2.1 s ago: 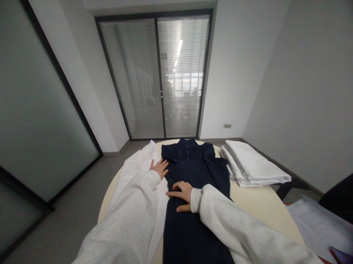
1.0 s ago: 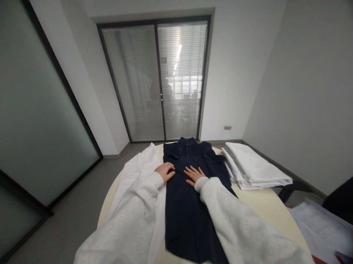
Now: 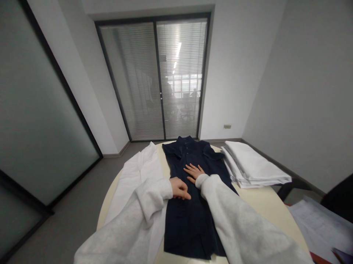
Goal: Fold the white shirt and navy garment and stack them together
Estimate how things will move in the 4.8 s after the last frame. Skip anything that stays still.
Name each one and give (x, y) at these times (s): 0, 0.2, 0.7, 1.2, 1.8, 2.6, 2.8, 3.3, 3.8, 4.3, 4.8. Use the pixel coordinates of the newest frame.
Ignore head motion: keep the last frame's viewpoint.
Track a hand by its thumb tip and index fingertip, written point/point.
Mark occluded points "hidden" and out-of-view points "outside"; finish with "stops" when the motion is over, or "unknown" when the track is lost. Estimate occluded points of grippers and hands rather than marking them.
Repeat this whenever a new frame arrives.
left hand: (191, 202)/(184, 200) (184, 204)/(177, 199) (172, 162)/(169, 157) (169, 171)/(168, 161) (168, 166)/(169, 159) (178, 164)/(179, 158) (174, 158)/(174, 157) (168, 168)/(166, 161) (169, 169)/(171, 162) (175, 174)/(178, 167) (176, 174)/(178, 167)
right hand: (188, 178)/(183, 170) (187, 182)/(182, 174) (188, 188)/(183, 178) (190, 192)/(183, 180) (185, 197)/(178, 185) (183, 197)/(177, 193) (183, 197)/(177, 193) (186, 203)/(183, 206) (179, 200)/(174, 185) (202, 162)/(200, 159) (199, 160)/(194, 151)

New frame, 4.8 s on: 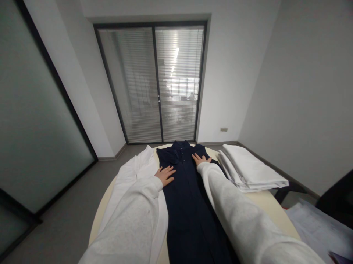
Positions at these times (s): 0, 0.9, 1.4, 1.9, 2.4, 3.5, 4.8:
right hand: (198, 164)/(193, 154) (204, 160)/(206, 153) (204, 168)/(204, 158) (214, 163)/(212, 162) (194, 177)/(197, 167) (200, 198)/(199, 183) (176, 214)/(172, 191)

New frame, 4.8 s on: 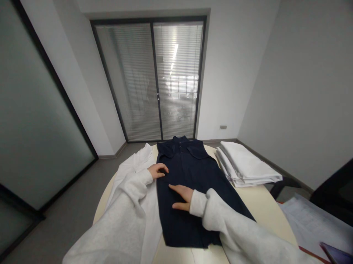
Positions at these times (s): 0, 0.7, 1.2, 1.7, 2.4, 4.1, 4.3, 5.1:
left hand: (163, 174)/(167, 172) (165, 174)/(166, 165) unknown
right hand: (174, 206)/(170, 185) (177, 224)/(170, 226) (176, 213)/(170, 211) (177, 215)/(171, 217) (191, 214)/(190, 222) (179, 168)/(183, 169) (181, 178)/(185, 168) (188, 186)/(184, 180)

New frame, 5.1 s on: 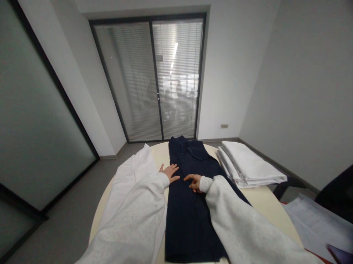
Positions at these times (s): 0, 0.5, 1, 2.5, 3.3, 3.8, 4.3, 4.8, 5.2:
navy collared shirt: (190, 186) (190, 186) (191, 186) (191, 184) (190, 184) (183, 182) (183, 185) stops
left hand: (180, 176)/(179, 168) (175, 172)/(177, 166) (177, 171)/(177, 167) (177, 181)/(179, 170) (174, 185)/(177, 171) (174, 185)/(178, 171) (178, 187)/(176, 182) (183, 188)/(176, 190) (181, 174)/(179, 178)
right hand: (189, 188)/(184, 181) (184, 189)/(185, 181) (193, 211)/(189, 210) (200, 173)/(202, 165) unknown

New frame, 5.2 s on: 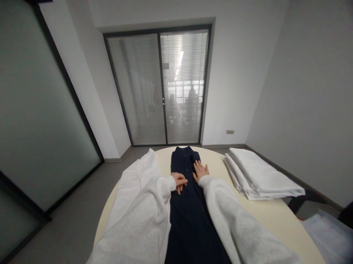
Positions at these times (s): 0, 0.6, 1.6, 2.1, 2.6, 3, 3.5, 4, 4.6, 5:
navy collared shirt: (190, 196) (188, 195) (186, 195) stops
left hand: (188, 182)/(185, 186) (184, 181)/(184, 180) (177, 173)/(176, 169) (174, 170)/(173, 168) (174, 170)/(171, 164) (170, 170)/(170, 165) (174, 172)/(176, 166) (170, 173)/(175, 168) (181, 178)/(183, 171) (175, 178)/(180, 170)
right hand: (194, 174)/(194, 164) (184, 175)/(185, 166) (182, 167)/(183, 166) (178, 163)/(180, 163) (179, 164)/(182, 160) (179, 164)/(185, 157) (181, 164)/(183, 158) (179, 166)/(184, 157) (184, 170)/(181, 164) (183, 173)/(180, 168)

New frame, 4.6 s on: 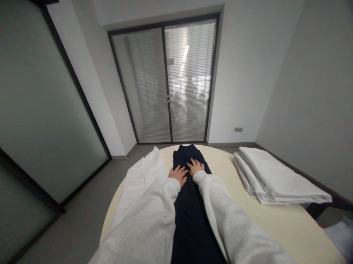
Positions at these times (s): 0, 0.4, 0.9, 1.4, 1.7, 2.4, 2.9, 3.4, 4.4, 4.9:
navy collared shirt: (190, 194) (190, 194) (189, 193) (192, 193) (192, 193) (193, 193) (193, 195) (196, 193) (199, 198) (198, 197)
left hand: (187, 178)/(189, 171) (181, 177)/(186, 169) (191, 179)/(188, 170) (193, 185)/(193, 178) (193, 182)/(193, 177) (193, 184)/(192, 173) (194, 190)/(192, 176) unknown
right hand: (190, 170)/(187, 163) (189, 173)/(185, 167) (189, 169)/(187, 162) (194, 173)/(193, 167) (197, 175)/(194, 166) (195, 180)/(194, 172) (195, 181)/(194, 170) (202, 187)/(205, 177) (223, 233)/(211, 221) (221, 242)/(231, 239)

